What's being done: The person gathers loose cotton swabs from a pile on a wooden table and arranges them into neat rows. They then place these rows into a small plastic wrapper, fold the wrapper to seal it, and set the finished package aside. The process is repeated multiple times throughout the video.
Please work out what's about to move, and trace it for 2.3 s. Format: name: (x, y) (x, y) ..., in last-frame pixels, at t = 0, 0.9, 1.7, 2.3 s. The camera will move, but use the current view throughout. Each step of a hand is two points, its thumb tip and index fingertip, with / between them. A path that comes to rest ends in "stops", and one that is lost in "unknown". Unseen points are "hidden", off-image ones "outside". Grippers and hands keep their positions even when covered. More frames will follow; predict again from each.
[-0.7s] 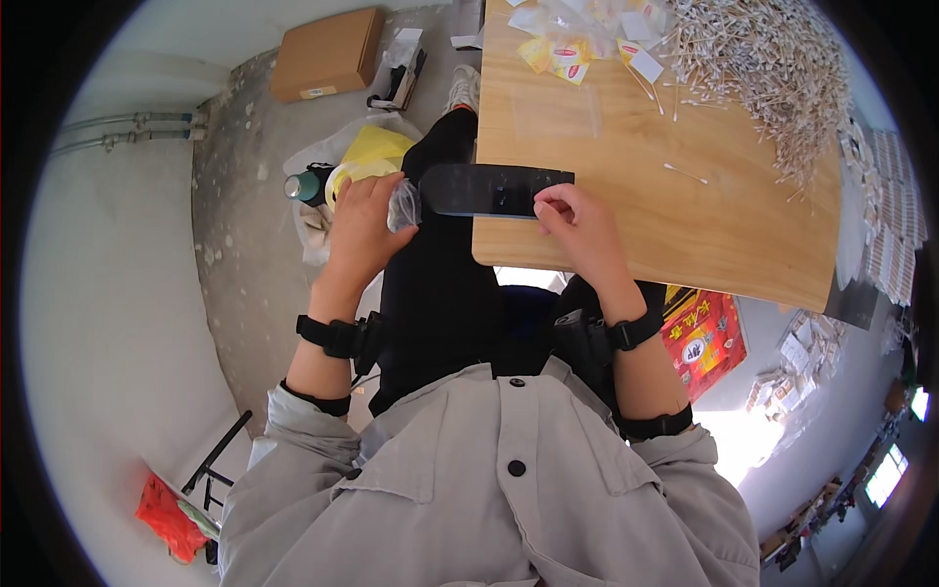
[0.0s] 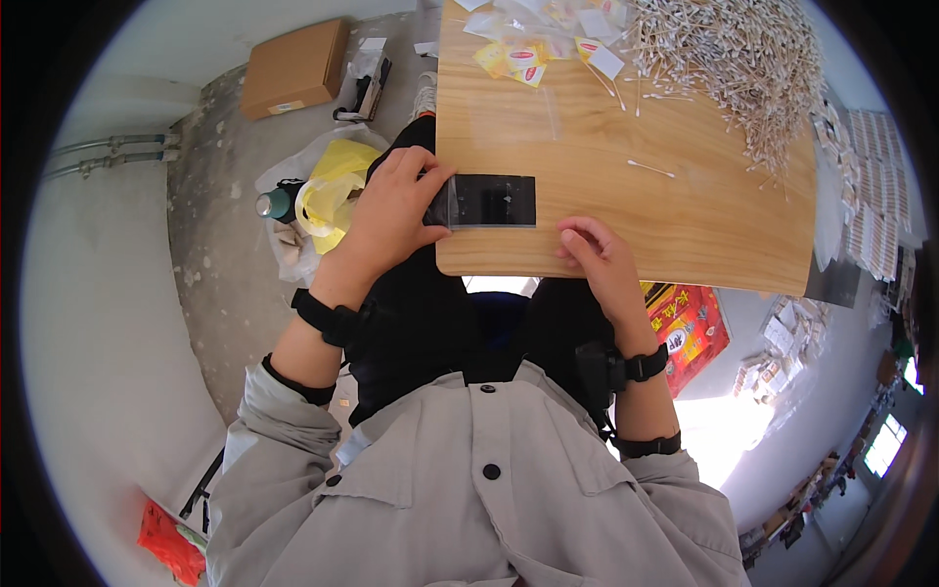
small clear plastic wrapper: (442, 203) (407, 205) stops
single cotton swab: (651, 167) (643, 161) (625, 165) (639, 178)
small bunch of cotton swabs: (624, 92) (624, 92) (643, 120) (641, 172)
left hand: (439, 229)/(453, 168) (533, 181)/(530, 105) (606, 222)/(605, 151) (630, 220)/(634, 163)
right hand: (567, 231)/(559, 227) (646, 174)/(649, 168) (652, 139)/(657, 133) (671, 113)/(671, 99)

